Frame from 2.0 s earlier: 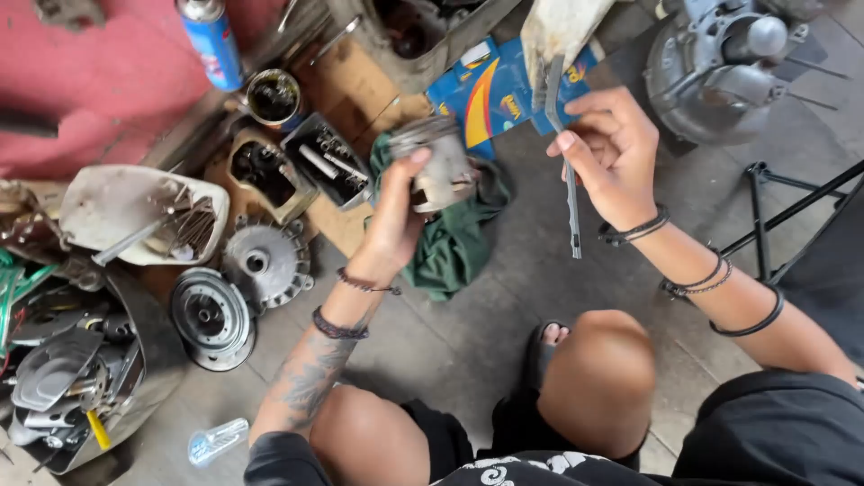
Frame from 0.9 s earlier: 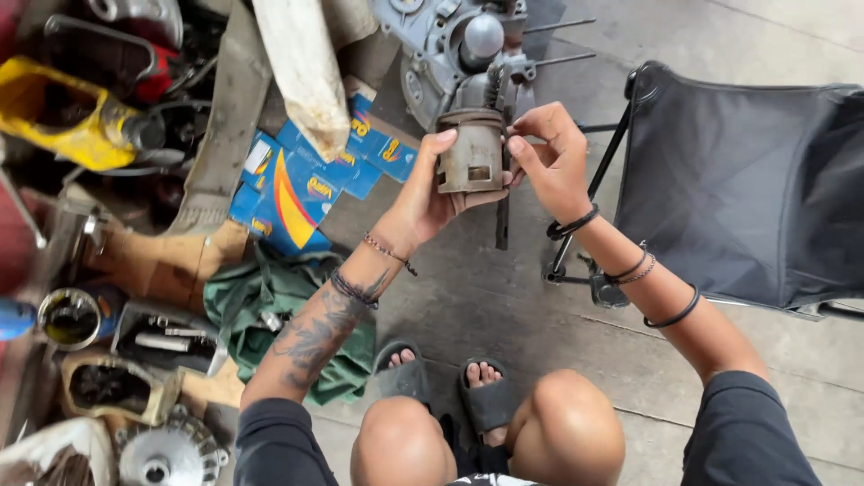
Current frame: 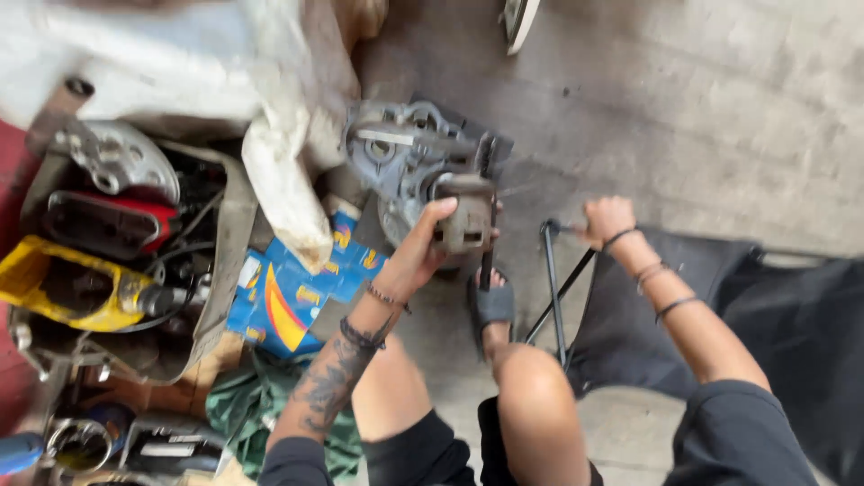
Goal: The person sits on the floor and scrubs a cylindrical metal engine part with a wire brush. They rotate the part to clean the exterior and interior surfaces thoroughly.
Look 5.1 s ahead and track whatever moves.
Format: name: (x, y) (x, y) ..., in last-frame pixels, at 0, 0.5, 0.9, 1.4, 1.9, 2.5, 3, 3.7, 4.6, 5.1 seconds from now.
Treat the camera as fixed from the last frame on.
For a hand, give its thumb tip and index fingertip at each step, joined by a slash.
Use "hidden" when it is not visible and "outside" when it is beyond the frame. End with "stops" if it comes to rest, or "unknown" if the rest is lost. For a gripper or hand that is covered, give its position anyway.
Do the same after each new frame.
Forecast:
cylindrical metal piston: (463, 213) (410, 118) (363, 194) (401, 202) (557, 202) (662, 223) (508, 203) (456, 256) (364, 235) (436, 240)
wire brush: (487, 213) (435, 84) (340, 134) (371, 141) (555, 130) (670, 102) (562, 114) (506, 178) (504, 251) (503, 267)
black folding camp chair: (682, 324) (630, 286) (558, 220) (530, 310) (543, 285) (558, 254) stops
left hand: (462, 195)/(480, 191) (409, 101)/(413, 85) (366, 200)/(360, 166) (413, 211)/(360, 198) (574, 218)/(545, 153) (709, 254)/(641, 153) (579, 193)/(434, 184) (472, 278)/(379, 271) (337, 258)/(318, 245) (410, 261)/(362, 239)
right hand: (572, 229)/(592, 216) (572, 222)/(582, 217) (572, 205)/(583, 210) (527, 157)/(546, 157) (635, 92)/(581, 104) (674, 141)/(650, 126) (557, 137)/(545, 132) (506, 228)/(489, 191) (548, 262)/(534, 239) (484, 285)/(494, 297)

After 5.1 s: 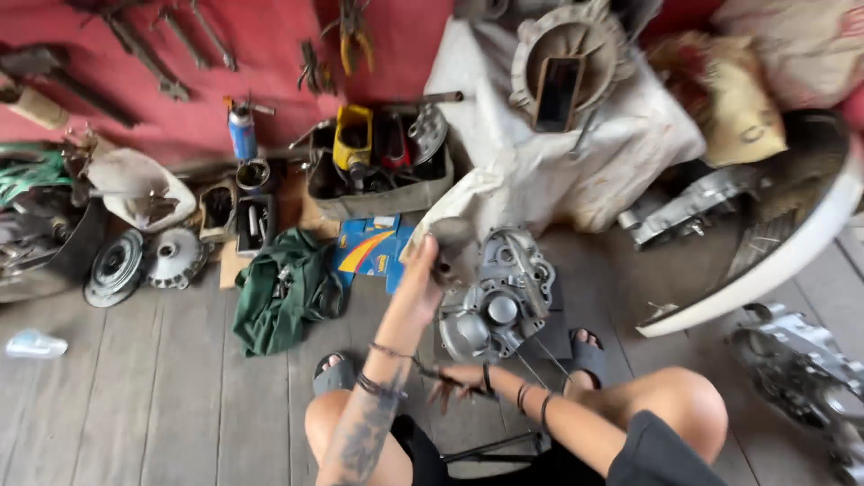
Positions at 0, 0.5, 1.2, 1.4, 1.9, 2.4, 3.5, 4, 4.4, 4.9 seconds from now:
cylindrical metal piston: (452, 248) (435, 242) (459, 233) (463, 229) (473, 261) (475, 267) (478, 265) (476, 267) (449, 252) (468, 250)
wire brush: (456, 385) (503, 253) (517, 245) (528, 244) (526, 279) (521, 284) (532, 273) (536, 274) (541, 277) (535, 271)
left hand: (434, 219)/(434, 214) (413, 225)/(420, 209) (452, 225)/(431, 209) (452, 228)/(437, 205) (478, 249)/(465, 230) (489, 259)/(472, 247) (488, 259)/(477, 256) (484, 260)/(474, 255) (412, 226)/(461, 226) (440, 239)/(452, 233)
right hand: (434, 371)/(426, 391) (484, 255)/(491, 262) (494, 261)/(520, 247) (504, 262)/(535, 249) (499, 295)/(519, 270) (497, 297)/(530, 277) (504, 290)/(540, 267) (508, 293)/(539, 268) (527, 289)/(536, 274) (528, 273)/(524, 260)

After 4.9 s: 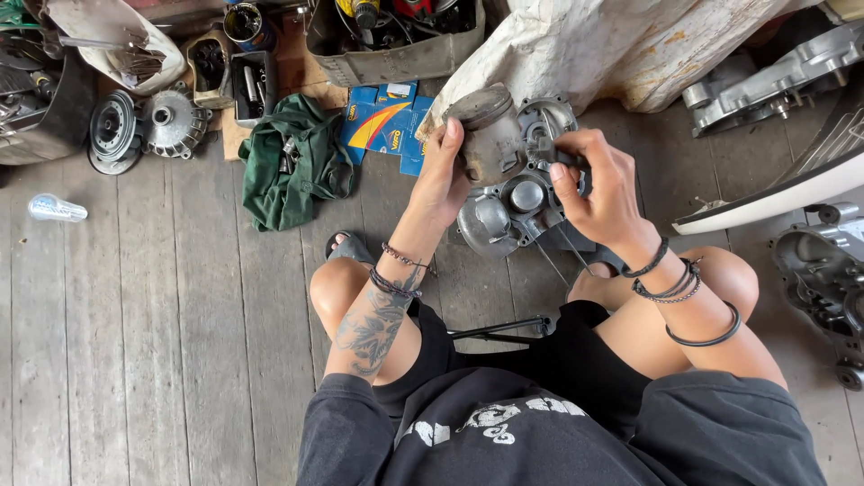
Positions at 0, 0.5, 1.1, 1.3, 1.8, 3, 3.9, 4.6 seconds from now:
cylindrical metal piston: (487, 132) (485, 130) (479, 123) (482, 121) (494, 124) (475, 121) (516, 125) (510, 124)
wire brush: (567, 158) (567, 154) (570, 140) (567, 139) (581, 143) (563, 168) (567, 132) (563, 161)
left hand: (453, 114)/(470, 113) (481, 121)/(461, 100) (481, 137)/(457, 95) (488, 133)/(465, 89) (493, 139)/(468, 96) (487, 131)/(442, 95) (424, 106)/(510, 84) (499, 130)/(501, 96)
right hand: (558, 160)/(556, 144) (536, 176)/(547, 153) (528, 183)/(551, 159) (520, 187)/(541, 159) (538, 182)/(565, 159) (526, 171)/(541, 178) (568, 128)/(587, 141) (537, 167)/(556, 170)

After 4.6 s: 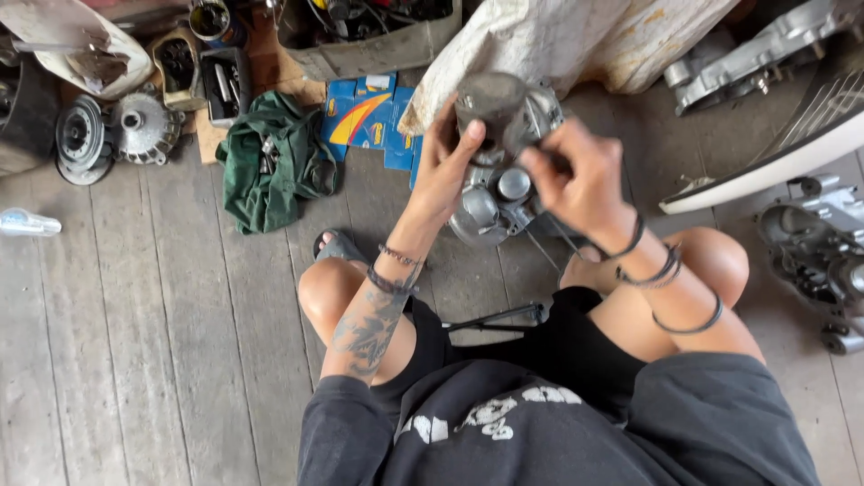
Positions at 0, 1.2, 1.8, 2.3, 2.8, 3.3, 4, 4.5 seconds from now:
cylindrical metal piston: (491, 116) (500, 142) (511, 147) (522, 148) (523, 150) (536, 154) (542, 169) (533, 156)
wire brush: (547, 151) (573, 122) (594, 113) (586, 137) (590, 142) (604, 206) (615, 218) (613, 183)
left hand: (480, 123)/(480, 86) (466, 129)/(467, 107) (494, 156)/(502, 108) (535, 178)/(501, 106) (538, 187)/(499, 111) (542, 192)/(525, 146) (541, 212)/(522, 162) (545, 198)/(497, 109)
right hand: (521, 159)/(541, 161) (564, 135)/(559, 105) (596, 162)/(553, 118) (565, 146)/(554, 126) (567, 156)/(554, 121) (546, 196)/(547, 188) (546, 218)/(571, 204) (560, 200)/(590, 147)

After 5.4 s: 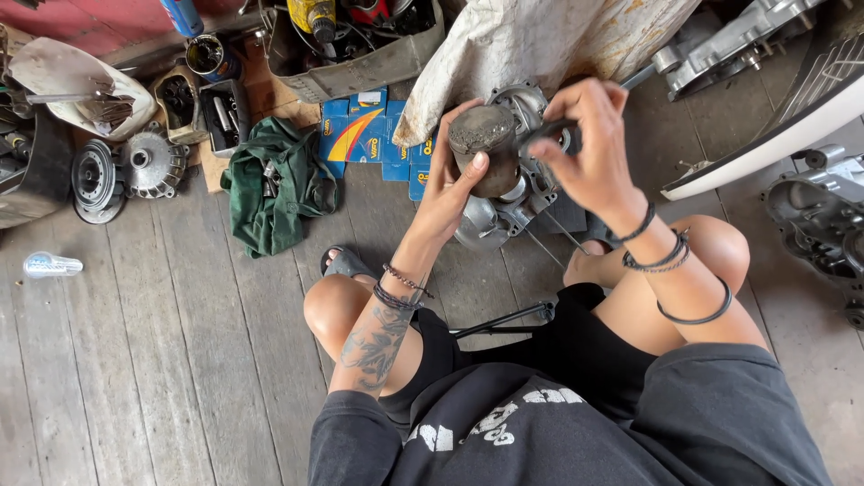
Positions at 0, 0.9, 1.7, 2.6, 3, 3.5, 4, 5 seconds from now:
cylindrical metal piston: (485, 149) (476, 140) (475, 144) (469, 143) (469, 145) (466, 147) (474, 156) (463, 133)
wire brush: (567, 123) (552, 133) (571, 108) (562, 124) (542, 149) (552, 139) (557, 138) (563, 130)
left hand: (484, 154)/(481, 107) (473, 146)/(460, 91) (471, 160)/(464, 103) (469, 165)/(464, 107) (470, 160)/(462, 104) (472, 157)/(453, 98) (488, 149)/(473, 121) (451, 130)/(435, 94)
right hand: (534, 159)/(545, 124) (518, 165)/(533, 115) (528, 168)/(548, 127) (523, 185)/(538, 143) (510, 193)/(533, 151) (504, 191)/(535, 140) (493, 198)/(528, 153) (500, 195)/(532, 148)

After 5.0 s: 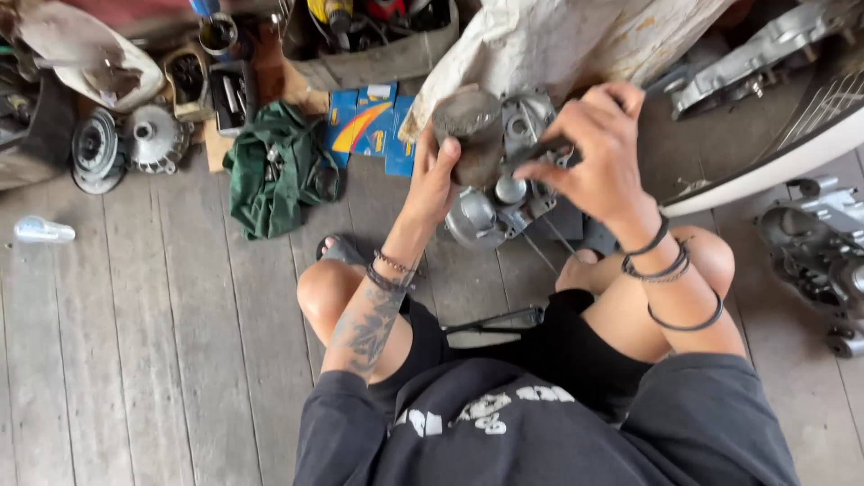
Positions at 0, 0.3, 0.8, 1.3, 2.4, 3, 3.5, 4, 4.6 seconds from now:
cylindrical metal piston: (470, 135) (464, 147) (466, 149) (479, 159) (481, 167) (496, 136) (547, 137) (532, 134) (513, 142)
wire brush: (567, 139) (558, 151) (563, 129) (551, 148) (558, 155) (564, 125) (604, 124) (607, 135) (580, 134)
left hand: (458, 130)/(445, 95) (438, 140)/(444, 108) (418, 126)/(491, 106) (457, 145)/(458, 129) (472, 159)/(499, 123) (525, 159)/(487, 94) (576, 156)/(560, 70) (533, 132)/(521, 43) (498, 159)/(502, 97)
right hand: (502, 197)/(535, 154) (508, 190)/(536, 153) (560, 142)/(569, 133) (517, 170)/(531, 155) (522, 176)/(544, 157) (549, 128)/(531, 107) (619, 99)/(575, 97) (634, 99)/(572, 103) (538, 168)/(528, 121)

